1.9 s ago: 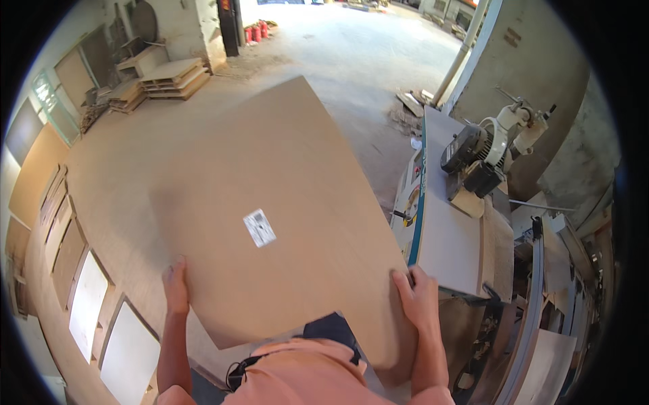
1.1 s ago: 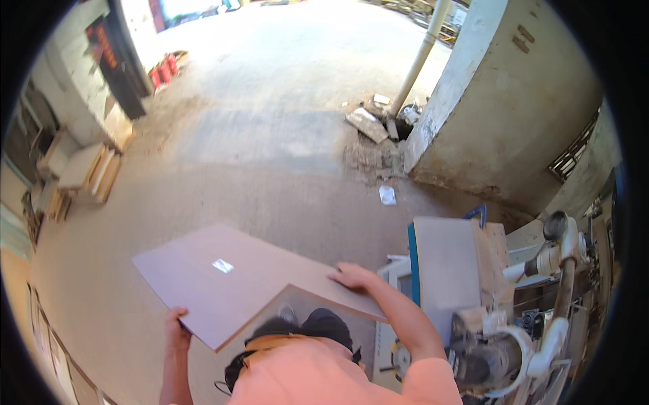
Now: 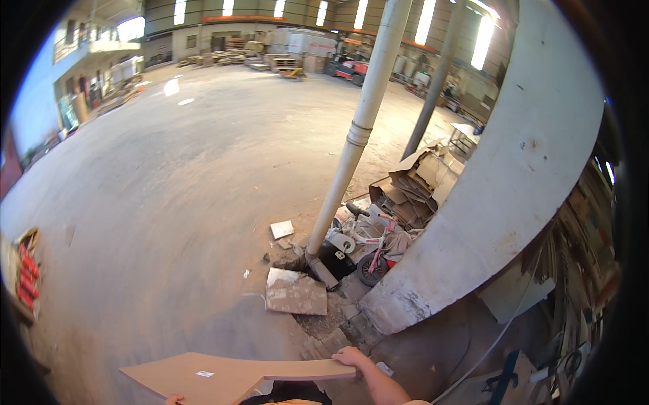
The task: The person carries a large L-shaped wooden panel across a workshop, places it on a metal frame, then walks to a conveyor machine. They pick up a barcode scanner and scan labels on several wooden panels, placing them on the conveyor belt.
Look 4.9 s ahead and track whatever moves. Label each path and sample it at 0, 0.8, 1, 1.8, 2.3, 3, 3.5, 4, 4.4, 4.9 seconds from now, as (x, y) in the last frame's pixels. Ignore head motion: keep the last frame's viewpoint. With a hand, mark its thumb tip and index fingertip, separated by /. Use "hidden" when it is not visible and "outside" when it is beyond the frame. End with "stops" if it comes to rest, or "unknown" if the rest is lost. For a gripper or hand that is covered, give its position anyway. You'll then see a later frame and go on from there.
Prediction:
L-shaped wooden panel: (221, 375) (210, 181) (221, 165) (264, 114) (291, 107) (320, 91) (336, 89) (350, 90) (359, 89) (367, 87)
white barcode sticker: (205, 374) (201, 178) (214, 162) (260, 113) (290, 106) (318, 90) (335, 87) (348, 89) (357, 88) (365, 86)
left hand: (183, 395)/(179, 399) (184, 182)/(182, 183) (196, 161)/(194, 162) (252, 107)/(251, 107) (286, 92)/(286, 94) (313, 88)/(312, 88) (330, 86)/(330, 86) (344, 86)/(343, 86) (353, 86)/(353, 86) (362, 84)/(362, 84)
right hand: (333, 358)/(337, 358) (276, 193)/(281, 199) (281, 179)/(286, 187) (307, 128)/(310, 132) (323, 133)/(322, 136) (345, 101)/(348, 103) (355, 63)/(355, 64) unknown

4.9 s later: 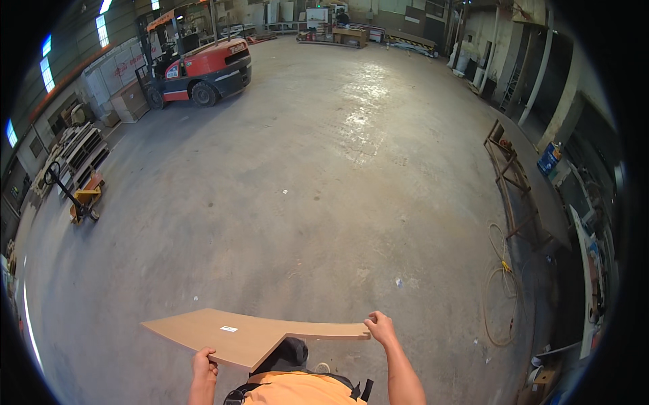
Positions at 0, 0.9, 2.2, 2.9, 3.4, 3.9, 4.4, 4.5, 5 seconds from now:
L-shaped wooden panel: (245, 332) (266, 149) (280, 76) (289, 63) (285, 54) (281, 50) (277, 45) stops
white barcode sticker: (229, 329) (257, 145) (275, 75) (286, 62) (282, 54) (278, 50) (275, 45) stops
left hand: (212, 348)/(209, 351) (245, 148)/(243, 149) (270, 74)/(269, 75) (282, 59)/(282, 59) (279, 52)/(279, 53) (275, 49)/(275, 49) (275, 43)/(274, 43) (273, 43)/(273, 43) (269, 43)/(269, 43)
right hand: (367, 323)/(373, 318) (340, 181)/(340, 176) (324, 83)/(323, 81) (325, 67)/(325, 67) (315, 56)/(315, 55) (309, 50)/(309, 51) (302, 46)/(302, 47) (300, 44)/(300, 45) (295, 43)/(294, 44)

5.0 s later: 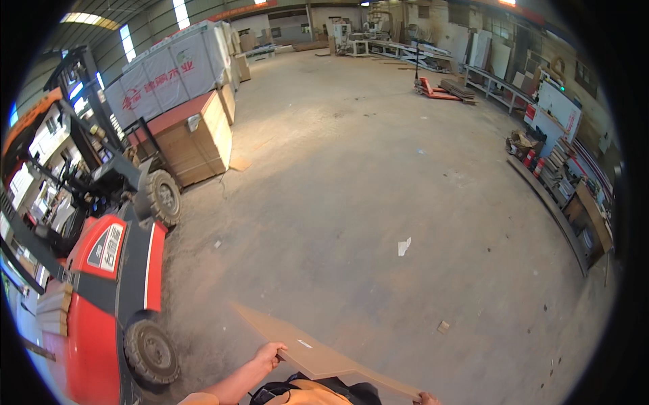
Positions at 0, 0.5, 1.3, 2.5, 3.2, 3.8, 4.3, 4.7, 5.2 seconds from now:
L-shaped wooden panel: (314, 349) (392, 241) (437, 157) (463, 114) (466, 95) (480, 97) (489, 91) (497, 92) (510, 86)
white barcode sticker: (304, 343) (384, 234) (431, 151) (459, 111) (462, 92) hidden hidden hidden hidden
left hand: (285, 346)/(282, 348) (370, 240)/(367, 243) (421, 146)/(419, 146) (456, 103)/(455, 103) (453, 88)/(453, 89) (458, 96)/(459, 97) (470, 96)/(470, 96) (484, 100)/(484, 101) (497, 99)/(497, 100)
right hand: (416, 402)/(419, 395) (463, 303)/(465, 302) (488, 206)/(489, 203) (491, 145)/(493, 146) (494, 119)/(491, 117) (502, 99)/(499, 100) (500, 80)/(500, 84) (503, 77)/(504, 82) (515, 85)/(515, 88)

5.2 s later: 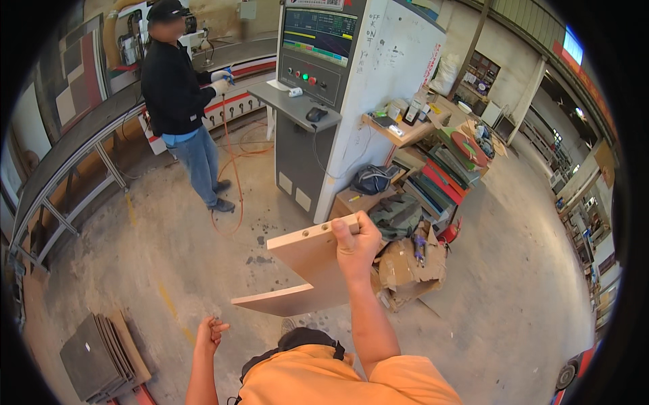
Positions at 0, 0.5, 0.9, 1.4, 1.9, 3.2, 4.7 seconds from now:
L-shaped wooden panel: (322, 275) (305, 202) (291, 177) (300, 194) (347, 183) (387, 188) (335, 163)
white barcode sticker: hidden hidden hidden hidden hidden (346, 223) (326, 243)
left hand: (212, 316)/(219, 322) (233, 249)/(237, 255) (244, 219)/(247, 224) (281, 206)/(283, 200) (249, 210)/(247, 215) (335, 230)/(333, 234) (316, 247)/(319, 246)
right hand: (333, 216)/(346, 234) (325, 154)/(337, 173) (333, 132)/(340, 152) (334, 145)/(341, 167) (410, 81)/(421, 108) (529, 57)/(524, 62) (416, 38)/(393, 64)

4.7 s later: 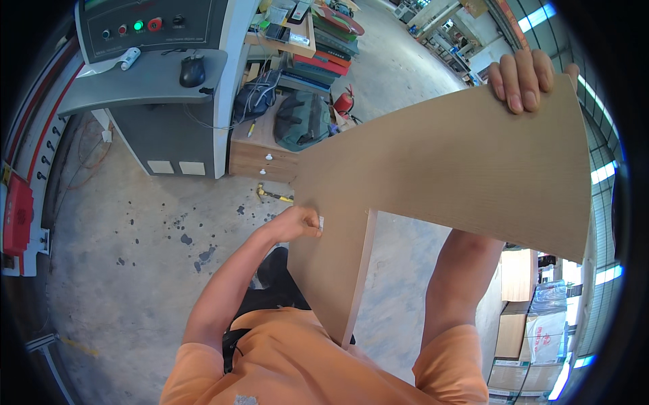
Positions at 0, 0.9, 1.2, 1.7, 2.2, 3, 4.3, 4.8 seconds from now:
L-shaped wooden panel: (390, 180) (394, 160) (383, 149) (392, 155) (403, 163) (392, 159) (414, 189) (389, 190)
white barcode sticker: (320, 223) (325, 219) (323, 209) (332, 214) (329, 212) (320, 211) (336, 216) (327, 219)
left hand: (317, 236)/(314, 230) (320, 226)/(318, 223) (321, 224)/(316, 218) (329, 223)/(326, 220) (324, 223)/(321, 218) (315, 219)/(309, 219) (335, 223)/(331, 226) (324, 223)/(320, 227)
right hand: (570, 83)/(546, 100) (566, 68)/(547, 98) (562, 65)/(539, 85) (573, 91)/(547, 99) (573, 83)/(554, 112) (558, 63)/(541, 94) (579, 109)/(559, 139) (561, 98)/(542, 130)

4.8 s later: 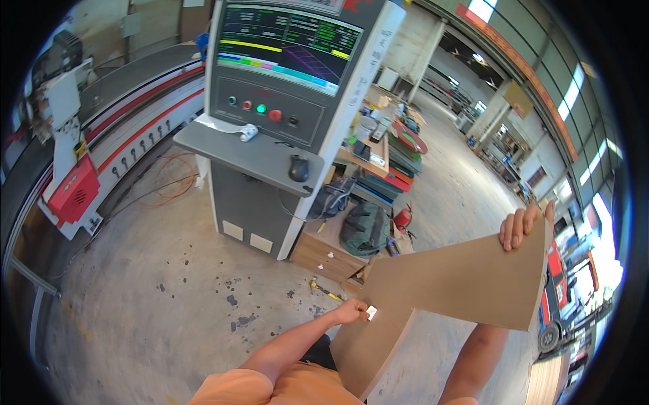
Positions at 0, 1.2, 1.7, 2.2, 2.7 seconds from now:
L-shaped wooden panel: (424, 283) (419, 287) (399, 284) (290, 297) hidden
white barcode sticker: (371, 313) (182, 227) (186, 136) (188, 83) (212, 50)
left hand: (368, 316)/(364, 318) (186, 231)/(186, 238) (190, 142)/(185, 148) (191, 89)/(188, 91) (220, 54)/(215, 51)
right hand: (552, 199)/(531, 231) (532, 232)/(515, 247) (472, 273)/(448, 287) (418, 313)/(392, 297) (350, 331)/(321, 332)

